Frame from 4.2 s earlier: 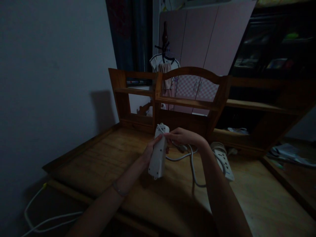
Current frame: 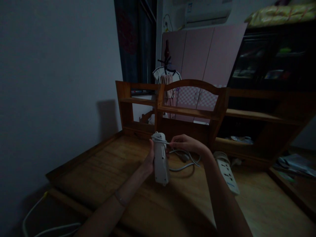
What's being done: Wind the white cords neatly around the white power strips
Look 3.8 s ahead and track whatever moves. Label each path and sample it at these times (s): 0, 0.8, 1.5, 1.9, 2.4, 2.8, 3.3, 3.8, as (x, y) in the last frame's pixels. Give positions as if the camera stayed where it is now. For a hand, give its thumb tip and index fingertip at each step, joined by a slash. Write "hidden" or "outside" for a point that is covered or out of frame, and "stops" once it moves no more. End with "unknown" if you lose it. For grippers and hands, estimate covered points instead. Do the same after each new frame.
white power strip with cord: (160, 159) (159, 166) (161, 167) (158, 169) (152, 190) (146, 204) (159, 166) (160, 160)
left hand: (155, 140)/(168, 151) (153, 140)/(168, 157) (161, 144)/(172, 158) (156, 143)/(171, 159) (153, 208)/(163, 211) unknown
right hand: (171, 144)/(172, 148) (173, 155)/(176, 158) (177, 154)/(180, 155) (173, 157)/(171, 157) (182, 181)/(174, 179) (185, 183)/(179, 181) (177, 157)/(178, 154) (176, 146)/(178, 145)

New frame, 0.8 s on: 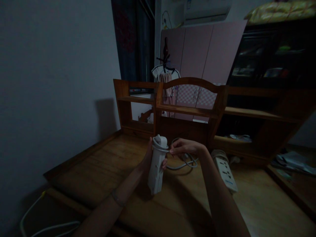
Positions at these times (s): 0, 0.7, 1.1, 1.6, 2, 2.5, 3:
white power strip with cord: (157, 165) (159, 165) (156, 167) (150, 189) (143, 203) (158, 164) (159, 159)
left hand: (151, 139)/(167, 155) (159, 142)/(170, 157) (155, 141)/(169, 158) (150, 207)/(160, 209) unknown
right hand: (172, 153)/(175, 157) (176, 153)/(179, 154) (171, 155)/(170, 155) (180, 179)/(172, 178) (183, 181)/(177, 179) (176, 155)/(176, 153) (175, 144)/(177, 143)

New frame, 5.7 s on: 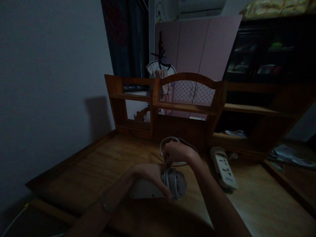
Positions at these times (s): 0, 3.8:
white power strip with cord: (158, 186) (158, 151)
left hand: (168, 201)/(173, 189) (153, 138)/(164, 144)
right hand: (168, 165)/(166, 162) (167, 142)/(166, 142)

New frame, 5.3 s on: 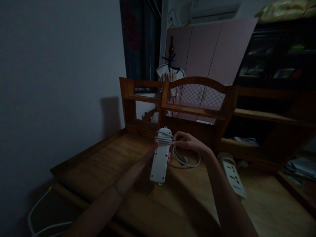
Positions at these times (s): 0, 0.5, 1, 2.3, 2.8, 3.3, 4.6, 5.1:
white power strip with cord: (161, 156) (159, 160) (167, 155) (159, 147) (163, 168) (170, 183) (163, 143) (163, 147)
right hand: (174, 144)/(174, 142) (170, 150)/(167, 146) (175, 147)/(172, 144) (173, 139)/(174, 144) (177, 167)/(168, 158) (177, 169)/(175, 163) (176, 135)/(180, 144) (176, 131)/(175, 137)

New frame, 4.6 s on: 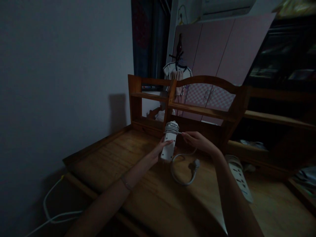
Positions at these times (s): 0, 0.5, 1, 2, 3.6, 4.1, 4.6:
white power strip with cord: (169, 142) (170, 145) (164, 143) (164, 149) stops
right hand: (183, 134)/(187, 143) (184, 130)/(182, 136) (179, 134)/(177, 139) (178, 147)/(177, 148) (178, 143)/(178, 139) (177, 145)/(175, 144) (177, 142)/(176, 145)

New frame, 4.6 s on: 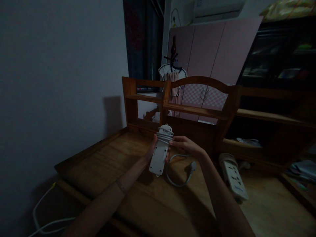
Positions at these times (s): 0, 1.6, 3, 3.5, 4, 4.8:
white power strip with cord: (161, 150) (164, 147) (172, 175) (173, 175) (173, 166) (162, 139)
right hand: (172, 143)/(171, 146) (171, 136)/(170, 140) (184, 168)/(180, 164) (183, 157)/(185, 156) (179, 149)/(179, 149) (189, 128)/(188, 129)

